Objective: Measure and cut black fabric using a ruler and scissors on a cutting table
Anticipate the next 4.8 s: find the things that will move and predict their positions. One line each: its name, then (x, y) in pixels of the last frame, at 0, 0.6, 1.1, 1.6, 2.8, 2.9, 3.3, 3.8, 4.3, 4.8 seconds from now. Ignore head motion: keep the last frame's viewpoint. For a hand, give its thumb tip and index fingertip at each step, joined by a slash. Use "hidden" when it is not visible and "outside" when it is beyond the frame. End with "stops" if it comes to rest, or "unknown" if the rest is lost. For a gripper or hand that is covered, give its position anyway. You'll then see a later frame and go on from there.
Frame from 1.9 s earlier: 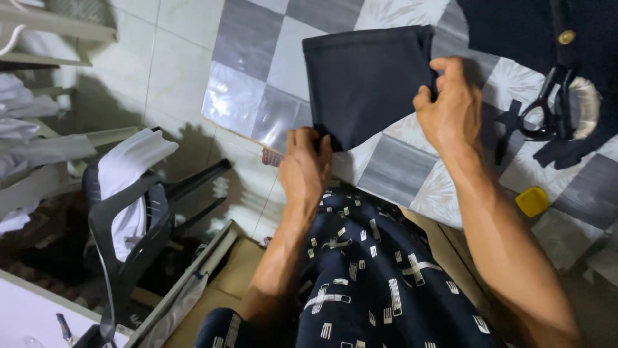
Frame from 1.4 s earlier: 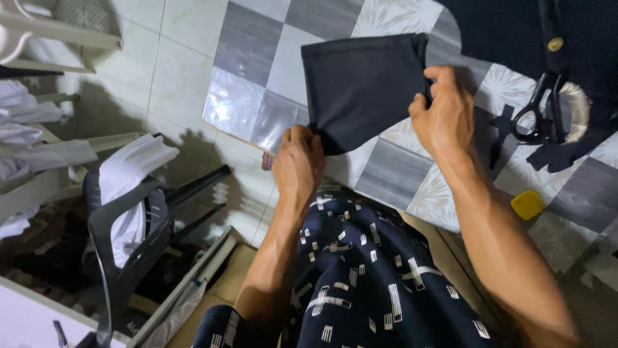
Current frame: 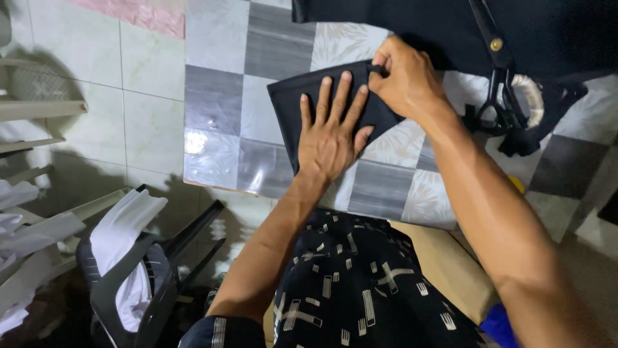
left hand: (373, 127)/(366, 88) (369, 132)/(360, 88) (266, 109)/(258, 95) (306, 179)/(288, 172) (363, 134)/(367, 106) (363, 134)/(367, 106) (362, 131)/(367, 103) (362, 130)/(365, 103) (365, 130)/(366, 105) (379, 129)/(381, 122)
right hand: (375, 74)/(378, 65) (390, 88)/(380, 66) (387, 129)/(382, 111) (403, 133)/(402, 116) (390, 95)/(398, 95) (394, 93)/(403, 88) (376, 87)/(386, 81) (377, 84)/(384, 70) (463, 82)/(469, 70) (502, 117)/(511, 104)

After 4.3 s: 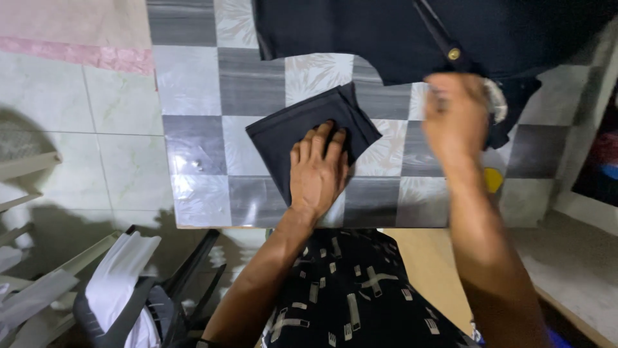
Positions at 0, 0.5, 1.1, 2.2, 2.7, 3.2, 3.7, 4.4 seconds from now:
black fabric sleeve piece: (305, 130) (307, 131) (308, 134) (320, 133) (310, 131) stops
large black tailor's scissors: (457, 60) (452, 62) (415, 207) (403, 220) (403, 223) (392, 220) stops
left hand: (346, 154)/(343, 131) (359, 150)/(360, 143) (348, 151)/(353, 141) (360, 154)/(357, 155) (364, 151)/(361, 142) stops
right hand: (428, 95)/(432, 84) (470, 120)/(475, 107) (441, 260)/(434, 222) (438, 270)/(417, 239) (440, 268)/(414, 242) (435, 264)/(407, 240) stops

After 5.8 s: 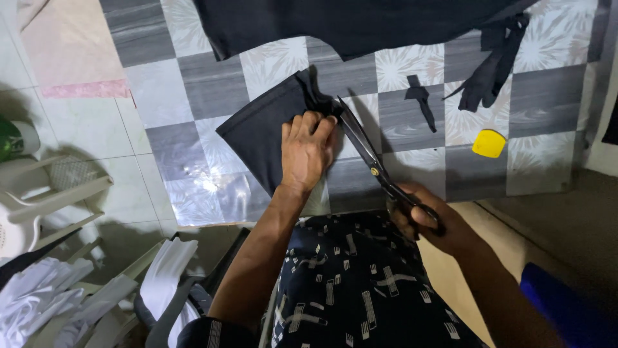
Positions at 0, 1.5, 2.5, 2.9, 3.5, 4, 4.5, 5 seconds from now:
large black tailor's scissors: (377, 173) (381, 156) (373, 145) (372, 142) (374, 112) (427, 78) (419, 60) (413, 61)
left hand: (331, 131)/(335, 125) (332, 128)/(331, 126) (330, 126)/(330, 125) (330, 126)/(330, 124) (331, 127)/(328, 120) (282, 135)/(271, 114) (314, 132)/(299, 100) (298, 136)/(271, 109)
right hand: (412, 212)/(390, 190) (416, 193)/(404, 170) (410, 178)/(393, 154) (406, 181)/(397, 149) (394, 162)/(393, 127) (420, 132)/(441, 98) (414, 114)/(424, 90) (417, 124)/(420, 98)

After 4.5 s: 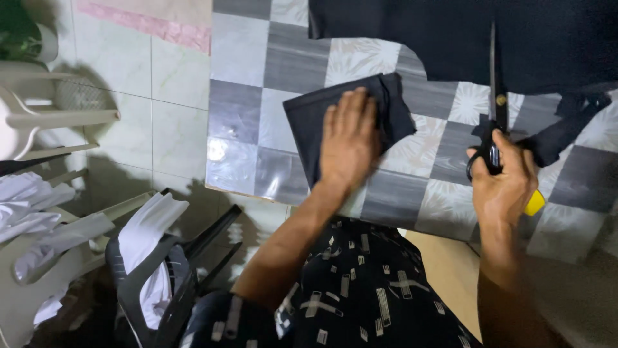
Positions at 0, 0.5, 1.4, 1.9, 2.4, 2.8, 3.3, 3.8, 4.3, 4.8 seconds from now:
black fabric sleeve piece: (343, 121) (345, 124) (343, 134) (340, 135) (337, 134) (339, 134) (339, 134) (344, 132) (311, 82) (289, 54)
left hand: (376, 138)/(374, 103) (362, 137)/(348, 103) (315, 126)/(302, 99) (289, 103)/(280, 101) (283, 102)/(277, 102) (283, 103)/(277, 101) (282, 103)/(278, 101) (286, 105)/(283, 103) (242, 41)/(247, 42) (210, 24)/(214, 27)
right hand: (476, 152)/(497, 134) (478, 162)/(493, 139) (363, 129)/(374, 96) (386, 96)/(389, 89) (392, 91)/(387, 83) (386, 93)/(382, 87) (390, 91)/(384, 85) (399, 92)/(397, 89) (422, 94)/(416, 89) (462, 101)/(459, 97)

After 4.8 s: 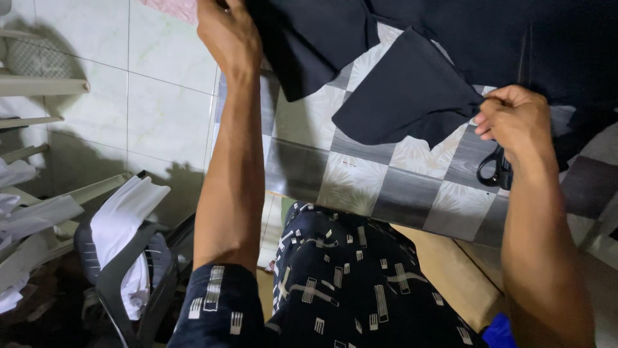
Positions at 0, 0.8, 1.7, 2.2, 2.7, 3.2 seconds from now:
black fabric sleeve piece: (406, 95) (392, 111) (400, 119) (391, 118) (395, 120) (395, 123)
left hand: outside (345, 145)/(328, 136) (369, 139)/(369, 105) (371, 142)/(366, 109) (370, 139)/(368, 104) (376, 133)/(376, 99)
right hand: (484, 105)/(481, 99) (472, 115)/(476, 105) (445, 161)/(447, 158) (443, 110)/(457, 111) (438, 120)/(450, 109) (411, 177)/(422, 151)

